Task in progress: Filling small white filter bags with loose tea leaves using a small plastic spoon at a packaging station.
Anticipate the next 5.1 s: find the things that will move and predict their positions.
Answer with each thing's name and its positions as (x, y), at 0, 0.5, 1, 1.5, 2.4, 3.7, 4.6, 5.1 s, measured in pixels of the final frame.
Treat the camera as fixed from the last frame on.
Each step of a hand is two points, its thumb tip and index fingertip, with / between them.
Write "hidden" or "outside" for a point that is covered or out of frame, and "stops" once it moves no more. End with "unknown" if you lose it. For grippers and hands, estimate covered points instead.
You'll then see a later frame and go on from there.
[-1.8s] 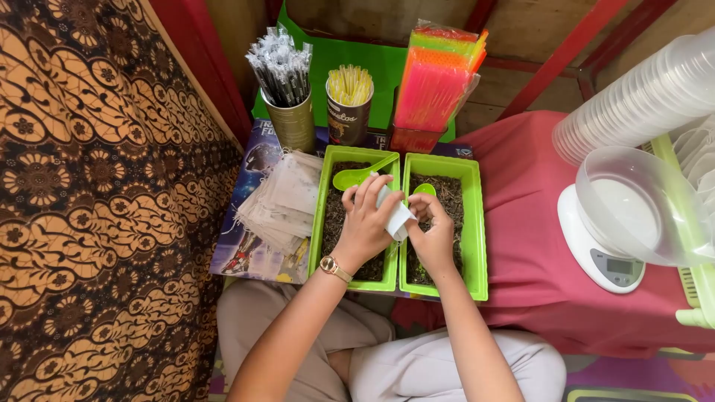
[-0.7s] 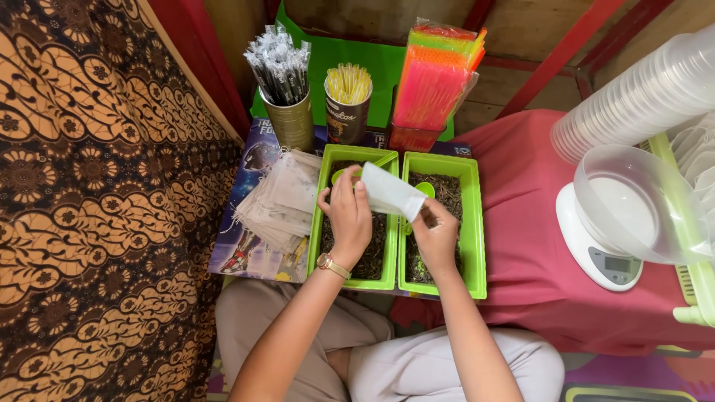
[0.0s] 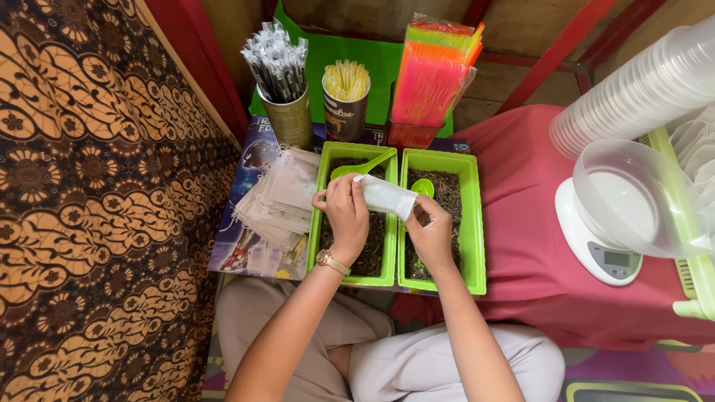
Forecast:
small white filter bag: (387, 197) (392, 189) (393, 190) (397, 186) (396, 185) (390, 190) (404, 185) (398, 192)
left hand: (356, 176)/(363, 188) (360, 178)/(366, 184) (360, 178)/(366, 187) (357, 175)/(363, 182) (360, 176)/(362, 182) (355, 175)/(362, 192) (376, 179)/(373, 194) (385, 201)/(390, 173)
right hand: (403, 203)/(402, 200) (409, 196)/(403, 199) (410, 196)/(404, 199) (414, 195)/(411, 191) (412, 195)/(409, 193) (408, 197)/(402, 196) (421, 197)/(416, 192) (412, 207)/(412, 196)

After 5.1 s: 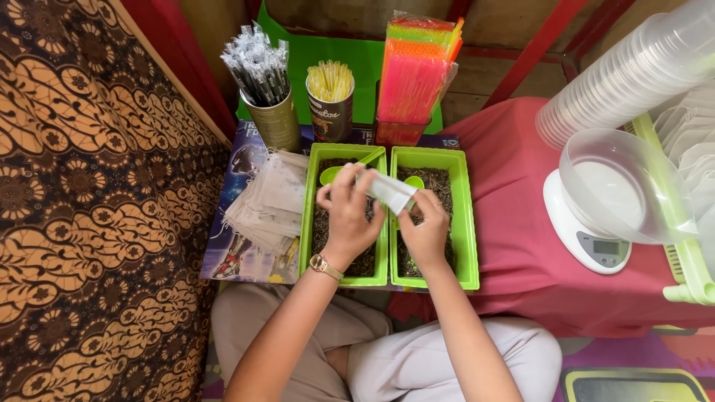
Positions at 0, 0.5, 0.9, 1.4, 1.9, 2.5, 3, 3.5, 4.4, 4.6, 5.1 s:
small white filter bag: (387, 190) (377, 208) (374, 206) (373, 204) (373, 205) (373, 207) (375, 204) (375, 206) (376, 202) stops
green plastic spoon: (414, 184) (414, 184) (414, 184) (403, 196) (412, 199) (404, 190) (414, 223) (421, 213) (396, 214) (388, 206) (417, 196)
left hand: (374, 199)/(376, 171) (374, 207)/(398, 196) (375, 199)/(384, 192) (373, 195)/(380, 189) (375, 199)/(381, 189) (373, 203)/(382, 190) (378, 198)/(380, 181) (385, 205)/(379, 178) (382, 207)/(380, 173) (385, 209)/(380, 173) (386, 201)/(379, 174)
right hand: (401, 205)/(401, 193) (385, 214)/(376, 219) (403, 200)/(394, 198) (413, 224)/(404, 207) (433, 195)/(433, 196) (426, 209)/(413, 193) (433, 229)/(425, 225) (449, 218)/(436, 216) (432, 229)/(418, 221) (410, 231)/(398, 221) (446, 215)/(438, 206)

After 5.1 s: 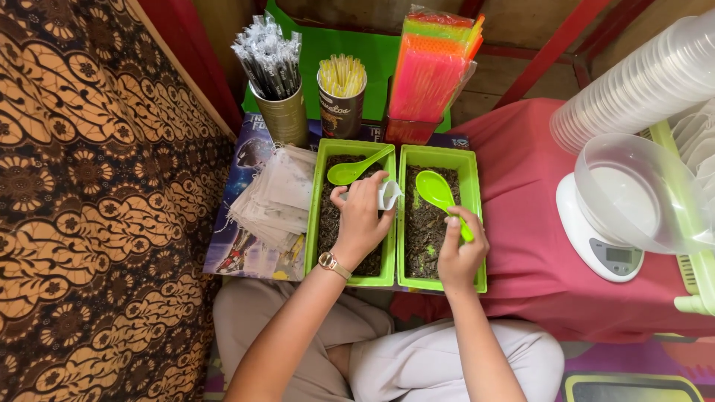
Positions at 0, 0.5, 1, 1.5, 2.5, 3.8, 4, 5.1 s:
small white filter bag: (384, 197) (382, 204) (411, 207) (417, 199) (418, 205) (421, 216) (424, 211) (424, 210)
green plastic spoon: (441, 199) (427, 190) stops
left hand: (394, 201)/(387, 173) (390, 194)/(393, 189) (415, 217)/(392, 179) (406, 220)/(409, 208) (404, 221)/(411, 211) (408, 212)/(407, 212) (406, 207)/(404, 210) (406, 212)/(400, 218)
right hand: (456, 217)/(447, 208) (422, 221)/(426, 214) (414, 225)/(418, 220) (434, 220)/(433, 210) (431, 220)/(430, 211) (429, 220)/(428, 213) (434, 218)/(431, 209) (421, 226)/(435, 208)

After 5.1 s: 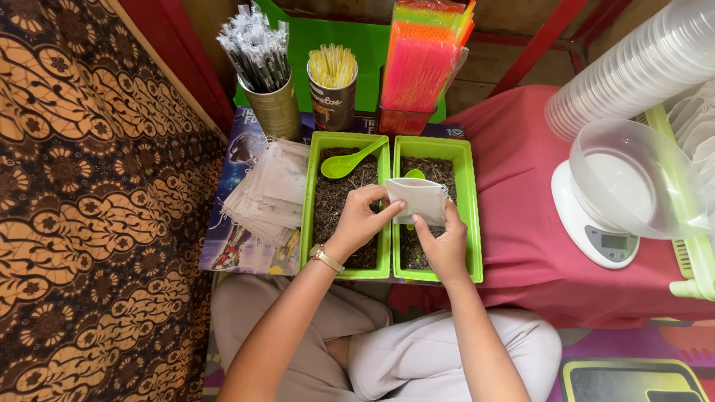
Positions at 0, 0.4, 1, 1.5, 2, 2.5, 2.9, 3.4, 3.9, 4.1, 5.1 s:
left hand: (400, 204)/(394, 210) (405, 209)/(399, 214) (408, 208)/(397, 216) (398, 201)/(406, 200) (403, 214)/(406, 209) (400, 207)/(406, 204) (400, 207)/(406, 209) (397, 202)/(400, 202) (405, 216)/(408, 187) (395, 202)/(400, 179) (387, 192)/(389, 173)
right hand: (415, 218)/(430, 200) (421, 216)/(430, 198) (419, 218)/(429, 201) (418, 217)/(426, 203) (420, 214)/(425, 202) (425, 212)/(425, 203) (427, 210)/(425, 201) (416, 216)/(423, 195) (418, 213)/(430, 194) (431, 210)/(438, 200) (444, 205)/(446, 205)

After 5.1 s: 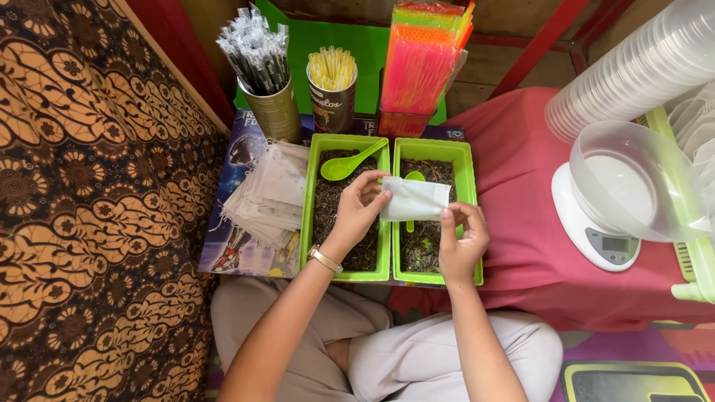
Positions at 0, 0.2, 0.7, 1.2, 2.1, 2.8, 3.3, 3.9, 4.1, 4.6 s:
small white filter bag: (414, 199) (411, 201) (405, 203) (403, 202) (404, 198) (396, 224) (386, 210) stops
left hand: (388, 194)/(390, 175) (384, 193)/(390, 178) (384, 192)/(387, 179) (375, 183)/(386, 179) (384, 195)/(384, 158) (395, 222)/(408, 210) (384, 208)/(396, 188) (379, 202)/(390, 184) stops
right hand: (445, 206)/(446, 206) (439, 211)/(435, 209) (429, 218)/(420, 207) (418, 224)/(423, 209) (422, 221)/(428, 207) (403, 235)/(401, 226) (428, 220)/(417, 205) (429, 210)/(422, 211) (436, 213)/(429, 205) (437, 212)/(428, 195)

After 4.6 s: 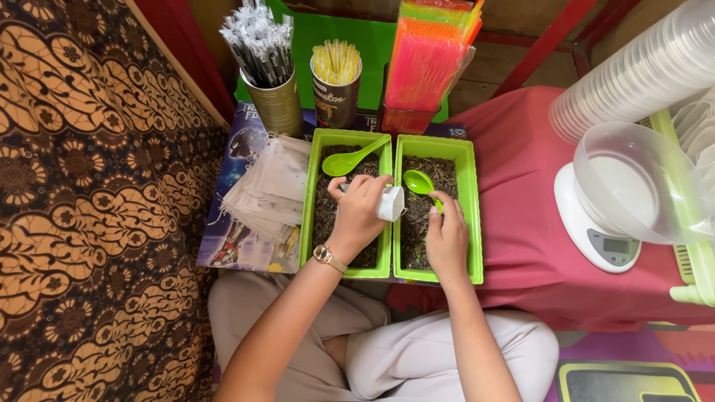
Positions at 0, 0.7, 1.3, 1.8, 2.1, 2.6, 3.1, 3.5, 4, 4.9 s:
small white filter bag: (388, 202) (387, 202) (388, 203) (389, 203) (390, 203) (388, 199) (386, 197) (382, 204) (388, 217) (413, 201)
green plastic spoon: (426, 188) (431, 205) (437, 217) (448, 213) (461, 215) (422, 209) (439, 201) (424, 209) (418, 213) (418, 213)
left hand: (382, 199)/(395, 180) (385, 200)/(395, 181) (387, 200)/(396, 182) (385, 201)/(397, 181) (387, 203)/(397, 180) (393, 204)/(392, 174) (394, 198)/(389, 175) (382, 207)/(386, 180) (390, 223)/(382, 204) (408, 218)/(412, 208)
right hand: (440, 210)/(431, 193) (449, 210)/(436, 208) (462, 206)/(449, 214) (482, 209)/(467, 216) (500, 222)/(484, 227) (443, 236)/(426, 229) (472, 214)/(460, 210) (441, 211)/(443, 211) (383, 236)/(396, 216) (435, 210)/(429, 202)

